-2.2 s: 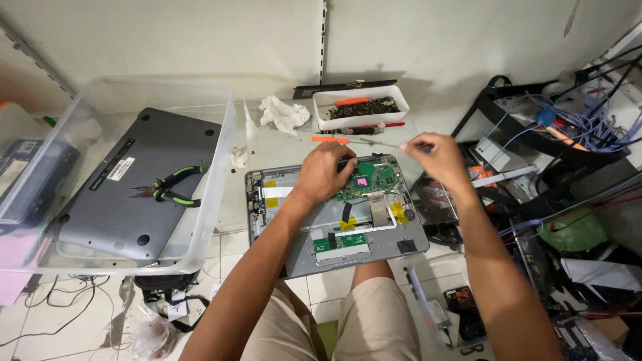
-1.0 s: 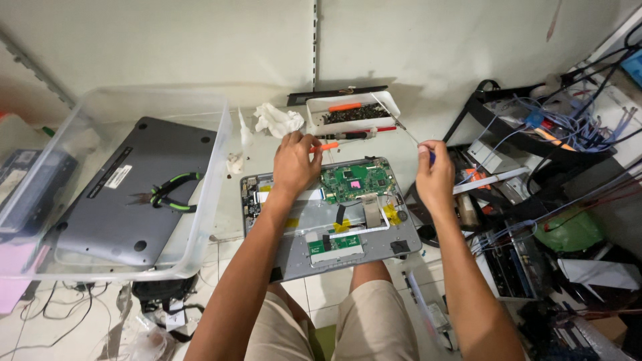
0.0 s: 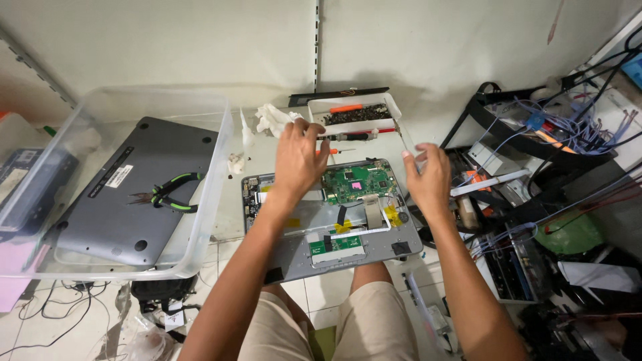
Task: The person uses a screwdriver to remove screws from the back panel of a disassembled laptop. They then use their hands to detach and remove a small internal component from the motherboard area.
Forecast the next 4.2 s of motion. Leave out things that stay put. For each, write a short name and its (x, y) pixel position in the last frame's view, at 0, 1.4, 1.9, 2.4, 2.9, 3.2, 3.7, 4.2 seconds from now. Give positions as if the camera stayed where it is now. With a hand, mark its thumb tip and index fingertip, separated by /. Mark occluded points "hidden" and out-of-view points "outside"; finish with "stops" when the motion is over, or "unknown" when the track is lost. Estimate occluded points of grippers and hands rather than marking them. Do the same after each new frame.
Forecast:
opened gray laptop with exposed motherboard: (331, 220) (321, 164) (326, 168) (324, 170) (320, 191) (320, 207) (332, 210) (327, 209)
left hand: (326, 143)/(322, 134) (241, 156)/(223, 137) (238, 157)/(228, 143) (236, 157)/(232, 147) (241, 173)/(223, 154) (260, 192)/(233, 180) (268, 195)/(244, 184) (260, 190)/(245, 171)
right hand: (407, 155)/(417, 151) (427, 140)/(425, 136) (423, 161)/(410, 166) (420, 165)/(406, 157) (395, 170)/(395, 165) (395, 190)/(397, 185) (409, 154)/(422, 147) (408, 156)/(401, 153)

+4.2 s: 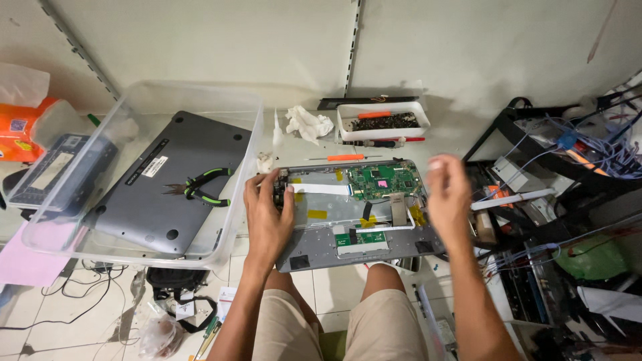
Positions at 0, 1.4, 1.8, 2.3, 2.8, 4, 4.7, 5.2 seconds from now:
long blue-handled screwdriver: hidden (315, 197) (318, 197) (316, 198) (314, 198) (345, 207) (346, 225) (364, 210)
left hand: (291, 190)/(277, 170) (296, 190)/(291, 185) (299, 192)/(294, 185) (298, 191)/(293, 186) (292, 189)/(292, 187) (283, 185)/(285, 181) (279, 195)/(284, 196) (287, 200)/(289, 198)
right hand: (439, 166)/(430, 163) (327, 215)/(321, 205) (329, 213)/(324, 202) (323, 216)/(318, 207) (324, 216)/(319, 205) (354, 216)/(343, 213) (364, 242)/(356, 230) (386, 223)/(378, 203)

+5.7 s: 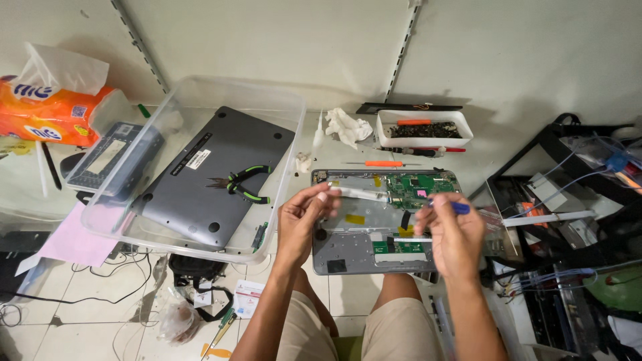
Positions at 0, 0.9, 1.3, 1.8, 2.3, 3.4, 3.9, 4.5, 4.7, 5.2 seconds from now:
long blue-handled screwdriver: (416, 203) (374, 149) (374, 149) (372, 148) (348, 141) (328, 144) (325, 140) stops
left hand: (326, 195)/(330, 184) (306, 202)/(303, 171) (306, 204)/(303, 171) (306, 203)/(303, 171) (307, 203)/(304, 172) (307, 195)/(306, 169) stops
right hand: (438, 200)/(432, 197) (384, 136)/(385, 140) (383, 136)/(383, 140) (380, 136)/(382, 139) (353, 128)/(356, 117) (314, 119)/(362, 116) (331, 123)/(332, 117) (330, 126)/(334, 114) (305, 115)/(351, 113) (330, 125)/(333, 114)

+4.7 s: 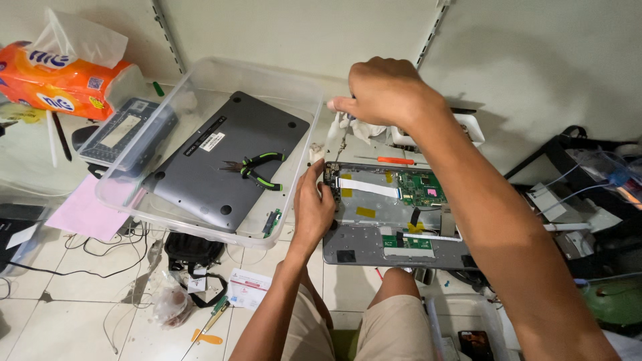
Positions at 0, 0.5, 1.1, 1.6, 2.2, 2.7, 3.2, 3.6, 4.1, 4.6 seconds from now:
long blue-handled screwdriver: (345, 131) (347, 130) (346, 131) (347, 130) (403, 179) (407, 200) stops
left hand: (320, 187)/(322, 160) (321, 187)/(321, 159) (320, 189)/(321, 160) (323, 185)/(321, 160) (327, 190)/(333, 159) (363, 198)/(370, 186) (363, 199)/(371, 188) (367, 200)/(370, 190) (366, 198)/(366, 195) (364, 200)/(367, 189)
right hand: (330, 104)/(375, 105) (354, 115)/(357, 105) (334, 118)/(370, 111) (343, 111)/(365, 106) (412, 183)/(414, 174) (413, 206)/(418, 196) stops

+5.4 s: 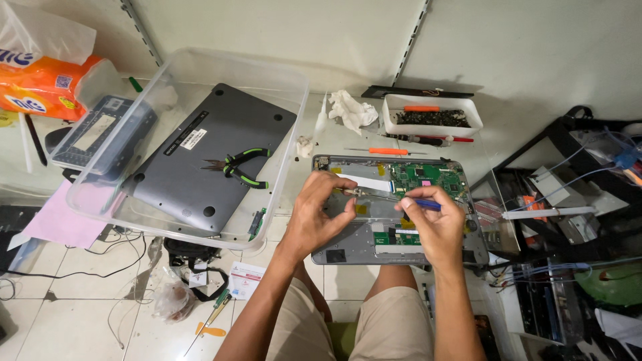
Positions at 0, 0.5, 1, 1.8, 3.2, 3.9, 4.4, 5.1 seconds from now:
long blue-handled screwdriver: (395, 200) (397, 201) (396, 203) (395, 202) (390, 214) (394, 218) (424, 183) (390, 138)
left hand: (352, 199)/(356, 185) (354, 199)/(355, 185) (356, 197)/(362, 193) (354, 195)/(357, 195) (319, 179)/(320, 180) (321, 180)/(322, 183) (321, 178)/(326, 166) (309, 190)/(307, 160)
right hand: (404, 204)/(405, 197) (412, 197)/(407, 203) (408, 198)/(407, 205) (403, 198)/(404, 209) (420, 226)/(416, 228) (414, 240)/(420, 228) (438, 186)/(445, 180) (402, 131)/(405, 129)

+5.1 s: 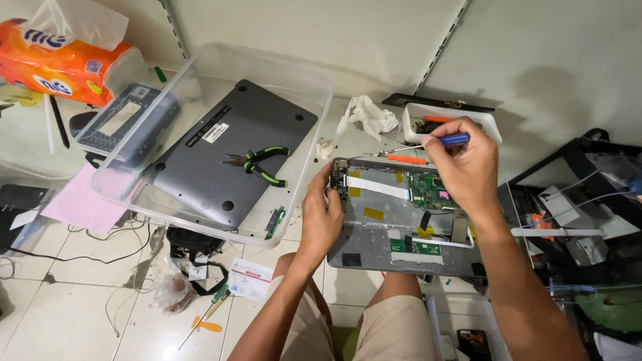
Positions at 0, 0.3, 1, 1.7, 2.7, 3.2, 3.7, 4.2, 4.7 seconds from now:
long blue-handled screwdriver: (417, 146) (416, 148) (408, 141) (366, 123) stops
right hand: (429, 140)/(433, 139) (430, 140)/(434, 140) (415, 134)/(416, 129) (376, 108)/(381, 100) (356, 111)/(387, 106) (357, 103)/(377, 98) (355, 96)/(406, 110) (375, 108)/(379, 98) (356, 101)/(402, 108)

